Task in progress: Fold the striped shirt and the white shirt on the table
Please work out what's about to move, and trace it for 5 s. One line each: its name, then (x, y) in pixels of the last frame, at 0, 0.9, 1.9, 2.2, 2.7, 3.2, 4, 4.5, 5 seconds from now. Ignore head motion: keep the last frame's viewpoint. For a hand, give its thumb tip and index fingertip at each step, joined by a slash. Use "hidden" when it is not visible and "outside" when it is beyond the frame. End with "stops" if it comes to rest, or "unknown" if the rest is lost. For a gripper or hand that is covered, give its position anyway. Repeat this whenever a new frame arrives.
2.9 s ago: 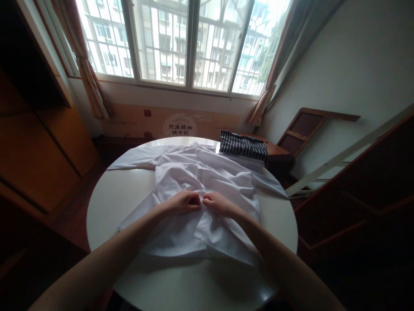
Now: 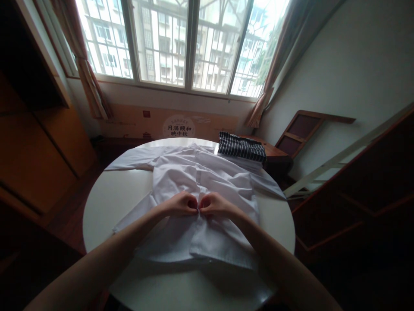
left hand: (197, 212)/(196, 213) (199, 212)/(201, 209) (198, 210)/(200, 208) (200, 209)/(200, 209) (201, 209)/(199, 209) (200, 209)/(198, 210) (200, 204)/(199, 208) (199, 205)/(201, 208) (194, 206)/(201, 208)
right hand: (202, 213)/(201, 215) (200, 212)/(201, 216) (200, 208)/(204, 211) (201, 209)/(204, 211) (202, 209)/(204, 210) (201, 209)/(205, 210) (203, 203)/(207, 206) stops

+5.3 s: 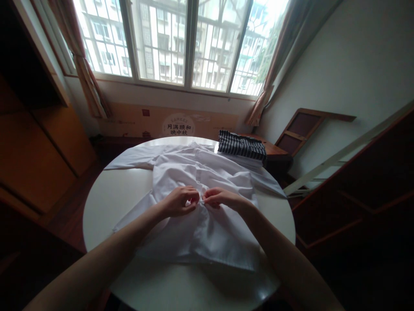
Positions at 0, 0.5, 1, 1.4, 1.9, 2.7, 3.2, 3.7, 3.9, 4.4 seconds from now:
left hand: (196, 204)/(196, 207) (202, 202)/(198, 207) (202, 200)/(200, 205) (201, 199)/(199, 205) (200, 200)/(198, 205) (204, 200)/(200, 205) (203, 201)/(199, 206) (192, 182)/(186, 194) stops
right hand: (204, 203)/(207, 205) (203, 204)/(209, 206) (202, 205)/(209, 208) (204, 204)/(208, 207) (204, 204)/(209, 206) (204, 204)/(209, 206) (204, 204)/(207, 206) (208, 188)/(210, 191) stops

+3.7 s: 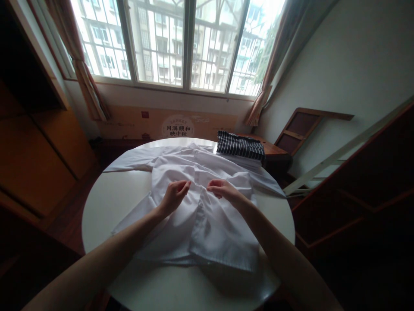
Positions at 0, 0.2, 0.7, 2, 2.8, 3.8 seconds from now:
left hand: (190, 183)/(185, 195) (191, 184)/(184, 195) (191, 184)/(184, 195) (188, 192)/(186, 183) (167, 201)/(167, 188) (128, 236)/(138, 225)
right hand: (207, 189)/(209, 192) (207, 189)/(209, 191) (205, 190)/(208, 193) (200, 194)/(198, 187) (209, 206)/(206, 193) (269, 253)/(263, 239)

